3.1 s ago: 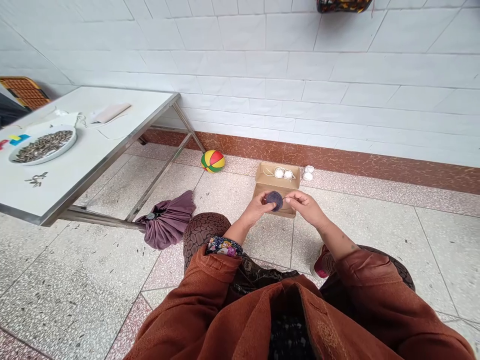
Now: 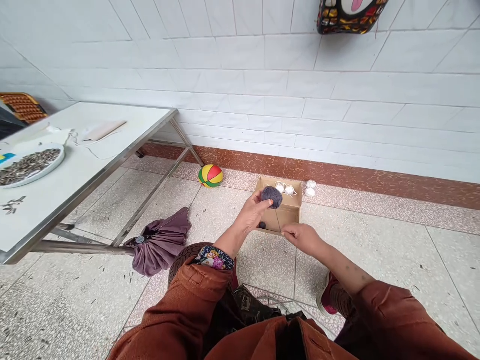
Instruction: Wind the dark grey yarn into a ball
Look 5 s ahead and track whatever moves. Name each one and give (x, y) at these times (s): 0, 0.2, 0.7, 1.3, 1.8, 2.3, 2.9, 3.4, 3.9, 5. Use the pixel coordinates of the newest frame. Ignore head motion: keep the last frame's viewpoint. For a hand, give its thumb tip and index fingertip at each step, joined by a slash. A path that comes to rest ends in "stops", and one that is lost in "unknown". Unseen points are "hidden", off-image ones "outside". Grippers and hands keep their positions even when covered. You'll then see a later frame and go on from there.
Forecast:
large dark grey yarn ball: (271, 197) (273, 204) (286, 208) (288, 221) (278, 208) (281, 208) (290, 218) (277, 203) (287, 218) (284, 213)
left hand: (274, 202)/(272, 191) (279, 211)/(277, 197) (284, 210)/(288, 200) (288, 229)/(291, 204) (282, 217)/(280, 200) (282, 214)/(283, 199) (290, 225)/(293, 203) (282, 207)/(280, 195) (286, 223)/(289, 201) (283, 221)/(286, 203)
right hand: (284, 231)/(283, 237) (284, 227)/(281, 230) (290, 209)/(290, 214) (294, 206)/(294, 210) (283, 222)/(281, 226) (285, 213)/(283, 217) (294, 202)/(293, 207) (279, 224)/(280, 230) (290, 203)/(289, 208) (286, 208)/(284, 212)

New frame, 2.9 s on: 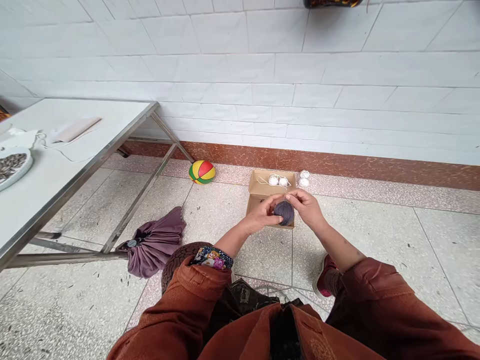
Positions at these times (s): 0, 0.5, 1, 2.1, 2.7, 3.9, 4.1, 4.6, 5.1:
large dark grey yarn ball: (283, 212) (269, 197) (280, 212) (277, 207) (275, 211) (279, 211) (271, 202) (274, 211) (267, 205)
left hand: (283, 219)/(286, 197) (275, 201)/(272, 189) (279, 217)/(281, 194) (276, 216)/(279, 196) (278, 222)/(279, 199) (278, 217)/(284, 196) (274, 211)/(275, 192) (278, 219)/(280, 197) (266, 210)/(272, 195)
right hand: (287, 196)/(286, 200) (273, 218)/(274, 224) (283, 196)/(282, 201) (279, 202)/(277, 206) (282, 200)/(281, 203) (282, 199)/(283, 205) (278, 207)/(277, 211) (280, 201)/(280, 205) (277, 203)/(276, 207)

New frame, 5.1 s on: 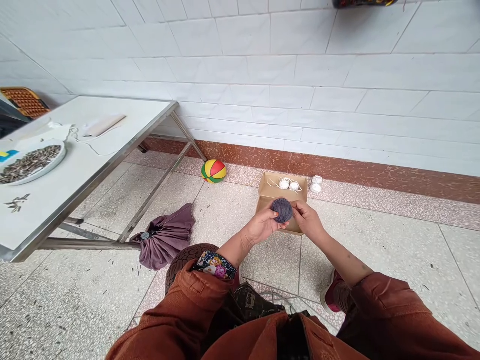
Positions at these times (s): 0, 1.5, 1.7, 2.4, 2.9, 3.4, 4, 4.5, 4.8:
large dark grey yarn ball: (281, 210) (272, 203) (281, 210) (277, 205) (284, 217) (285, 209) (292, 225) (276, 208) (289, 222)
left hand: (280, 215)/(286, 200) (277, 206)/(273, 195) (286, 216)/(285, 199) (278, 211)/(278, 198) (289, 227)/(289, 209) (287, 217)/(285, 203) (292, 235)/(294, 206) (283, 214)/(278, 201) (290, 230)/(293, 207)
right hand: (290, 209)/(288, 212) (283, 222)/(282, 226) (298, 206)/(296, 209) (285, 218)/(283, 223) (297, 205)/(295, 209) (293, 212)/(292, 218) (296, 203)/(296, 208) (284, 226)/(285, 231) (297, 204)/(297, 209)

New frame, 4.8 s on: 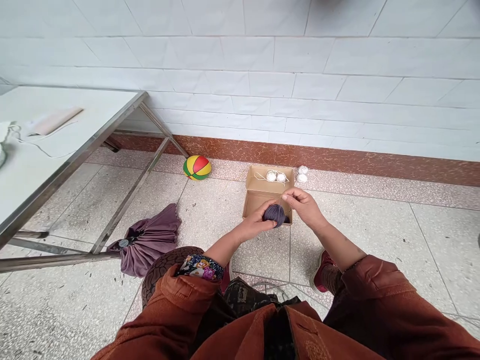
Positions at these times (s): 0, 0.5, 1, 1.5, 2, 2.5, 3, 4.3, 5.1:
large dark grey yarn ball: (275, 215) (274, 211) (265, 201) (271, 212) (264, 203) (274, 216) (259, 204) (269, 203) (263, 205)
left hand: (276, 223)/(278, 200) (272, 215)/(279, 200) (266, 200)/(262, 194) (277, 219)/(272, 207) (268, 208)/(265, 197) (274, 224)/(274, 198) (265, 212)/(262, 199) (277, 210)/(274, 197) (270, 211)/(265, 197)
right hand: (282, 197)/(282, 201) (278, 201)/(280, 209) (272, 214)/(274, 220) (277, 204)/(277, 208) (270, 217)/(270, 222) (275, 201)/(275, 206) (269, 213)/(267, 216) (276, 214)/(275, 218) (268, 226)/(266, 228)

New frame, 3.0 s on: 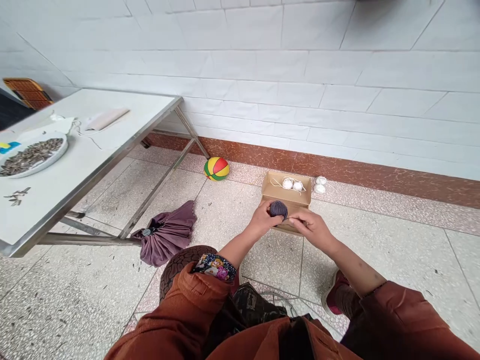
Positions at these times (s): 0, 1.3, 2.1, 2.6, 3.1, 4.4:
large dark grey yarn ball: (277, 211) (288, 212) (282, 213) (284, 182) (281, 193) (286, 205)
left hand: (284, 220)/(280, 206) (296, 220)/(293, 206) (289, 220)/(284, 205) (290, 190)/(285, 177) (287, 196)/(283, 185) (289, 210)/(285, 200)
right hand: (289, 221)/(286, 224) (295, 223)/(294, 227) (285, 234)/(283, 236) (301, 225)/(294, 228) (291, 235)/(282, 238) (292, 227)/(292, 231)

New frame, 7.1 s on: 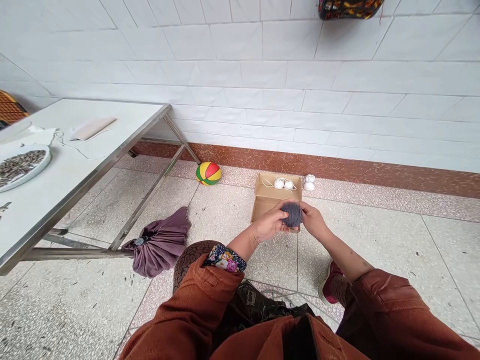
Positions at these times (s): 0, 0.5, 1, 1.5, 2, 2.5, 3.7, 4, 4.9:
large dark grey yarn ball: (291, 214) (279, 204) (296, 219) (281, 204) (295, 218) (281, 203) (281, 206) (296, 222) (283, 213)
left hand: (289, 217)/(295, 203) (285, 208)/(279, 196) (293, 221)/(299, 205) (288, 207)/(282, 197) (293, 220)/(300, 203) (284, 206)/(283, 196) (285, 212)/(282, 197) (296, 229)/(300, 208) (286, 223)/(289, 202)
right hand: (294, 209)/(292, 214) (287, 222)/(287, 226) (297, 205)/(297, 210) (290, 221)/(290, 225) (298, 204)/(299, 208) (289, 219)/(288, 223) (292, 217)/(293, 221) (297, 207)/(297, 211) (294, 214)/(293, 215)

